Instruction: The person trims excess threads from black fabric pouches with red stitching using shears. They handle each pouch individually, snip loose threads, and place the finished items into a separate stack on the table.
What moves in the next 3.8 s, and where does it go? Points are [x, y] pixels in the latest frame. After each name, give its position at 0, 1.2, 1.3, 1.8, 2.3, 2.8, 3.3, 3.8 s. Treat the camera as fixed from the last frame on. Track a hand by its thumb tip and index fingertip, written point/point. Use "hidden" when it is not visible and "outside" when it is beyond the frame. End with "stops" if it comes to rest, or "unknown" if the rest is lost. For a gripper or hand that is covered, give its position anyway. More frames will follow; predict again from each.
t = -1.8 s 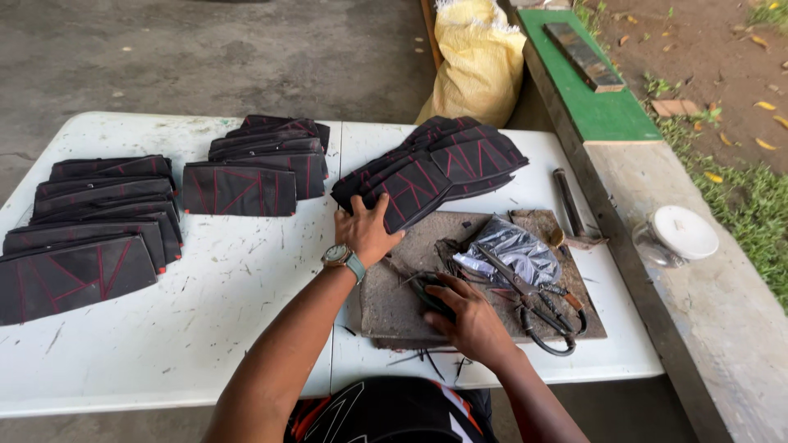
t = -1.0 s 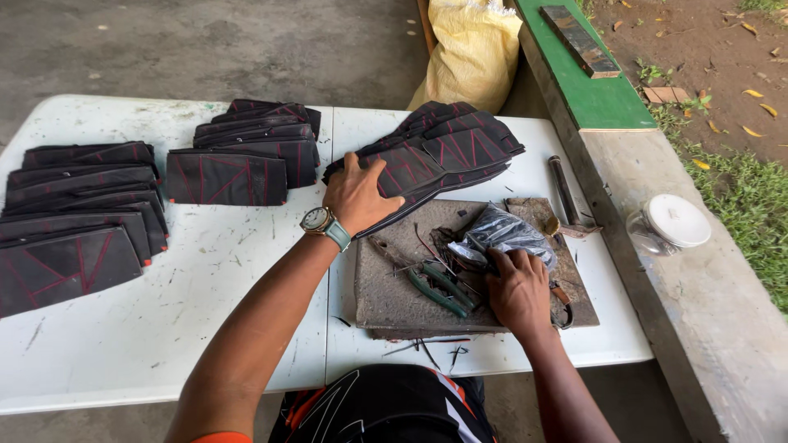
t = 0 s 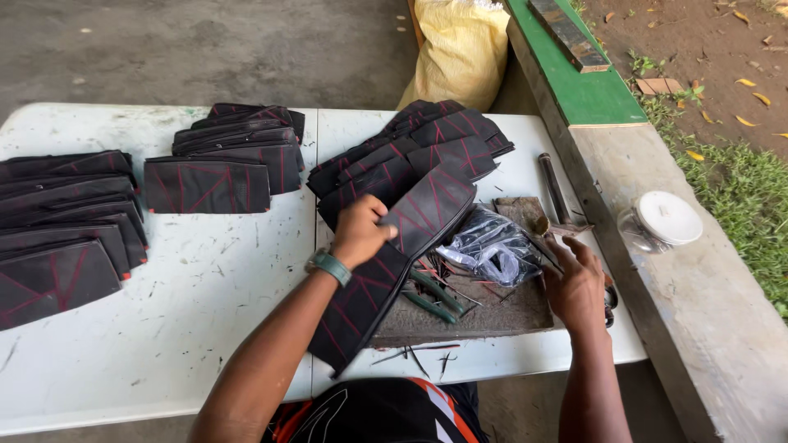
black pouch with red stitching and orange lining: [394, 256] [382, 311] [382, 312] [378, 324] [361, 332] stops
large metal shears: [569, 273] [573, 293] stops
left hand: [397, 222]/[384, 201] [400, 322]/[387, 290] [398, 341]/[401, 304] [409, 396]/[428, 361] [361, 338]/[365, 332] [379, 302]/[379, 302] [387, 296]/[389, 295] [381, 291]/[384, 295]
right hand: [547, 263]/[548, 237] [431, 335]/[433, 300] [482, 280]/[487, 267] [500, 269]/[495, 259] [505, 261]/[510, 257] [422, 293]/[417, 282] [413, 293]/[408, 284] [416, 288]/[416, 271]

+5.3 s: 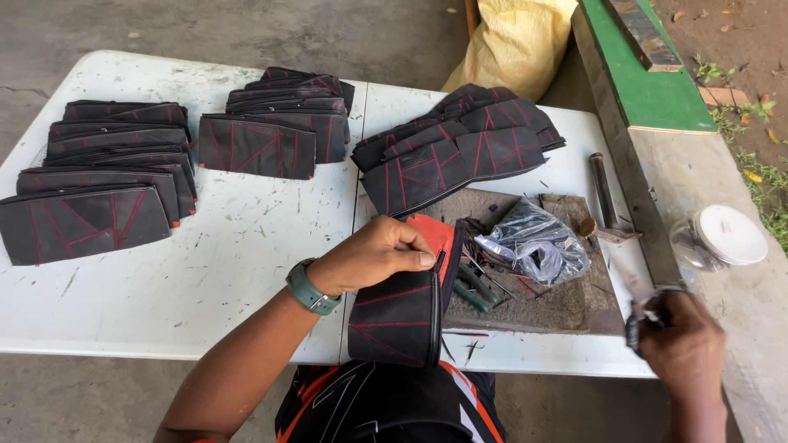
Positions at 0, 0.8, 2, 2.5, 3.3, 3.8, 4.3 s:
black pouch with red stitching and orange lining: [401, 302] [414, 304] [399, 308] [404, 297] [414, 310] [400, 324] [398, 323]
large metal shears: [645, 308] [542, 298] [486, 260] [494, 359] [523, 330] [547, 285] [541, 271]
left hand: [431, 261]/[433, 265] [454, 271]/[457, 273] [408, 312]/[420, 294] [406, 302]/[409, 307] [396, 340]/[402, 328] [459, 218]/[470, 211] [454, 213]/[455, 214]
right hand: [636, 303]/[650, 304] [556, 302]/[572, 286] [438, 296]/[452, 283] [501, 396]/[486, 371] [504, 350]/[512, 362] [543, 298]/[561, 299] [536, 287]/[558, 271]

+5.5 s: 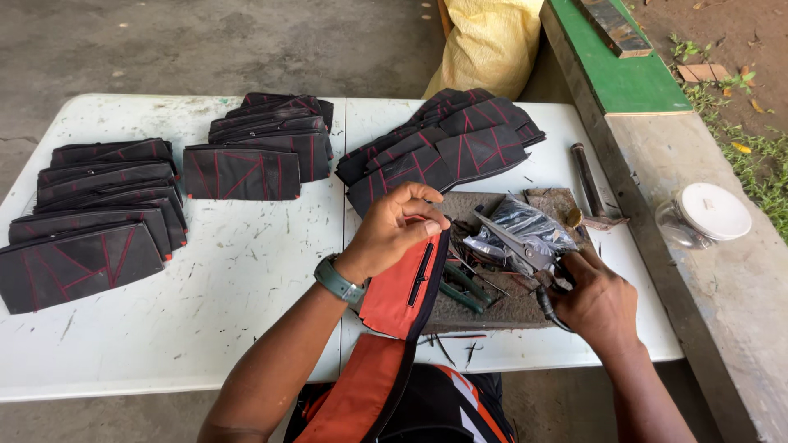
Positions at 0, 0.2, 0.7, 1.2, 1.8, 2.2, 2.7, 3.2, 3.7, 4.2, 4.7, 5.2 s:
black pouch with red stitching and orange lining: [388, 335] [387, 337] [389, 334] [386, 336] [393, 330] [364, 322] [345, 327] [341, 330] [346, 332] [370, 322] [365, 320] [372, 304]
large metal shears: [537, 261] [532, 268] [534, 269] [536, 270] [543, 270] [524, 258] [437, 226] [424, 222] [556, 244] [602, 278] [594, 281] [594, 281]
left hand: [436, 225]/[439, 204] [440, 239]/[440, 203] [450, 244]/[450, 208] [442, 242]/[434, 198] [456, 259]/[442, 204] [384, 220]/[377, 183] [357, 223]/[340, 180] [358, 219]/[338, 179] [408, 247]/[404, 218] outside/[359, 420] outside/[342, 442] [347, 312]/[356, 293]
right hand: [550, 280]/[563, 274] [546, 286]/[558, 275] [546, 287]/[558, 281] [544, 285]/[561, 284] [555, 289]/[567, 281] [530, 273]/[550, 270] [450, 235]/[472, 234] [437, 227]/[455, 227] [563, 271]/[576, 254] [602, 304]/[625, 284] [488, 269]/[492, 263] [474, 270]/[478, 267]

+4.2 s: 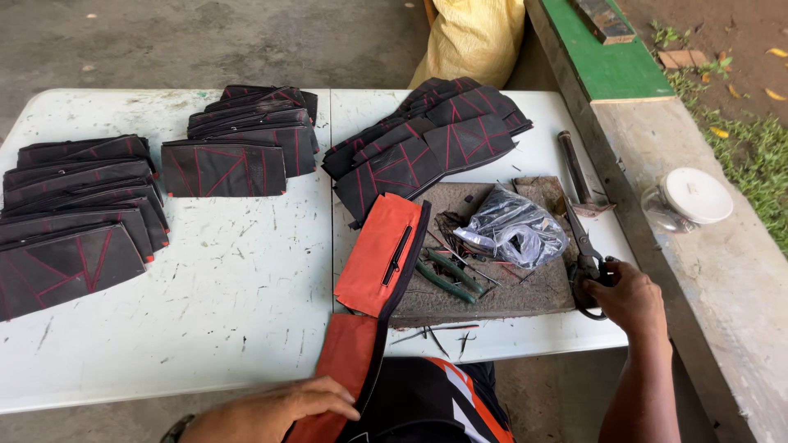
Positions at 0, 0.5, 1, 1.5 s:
black pouch with red stitching and orange lining: [361, 315] [355, 313] [362, 297] [362, 298]
small zipper slider: hidden hidden [455, 265] [406, 270]
left hand: outside/[354, 415] outside/[337, 438] [337, 306]/[345, 287] [387, 288]/[387, 283]
right hand: [586, 283]/[608, 262] [476, 254]/[479, 249] [463, 256]/[466, 254] [416, 273]/[412, 258]

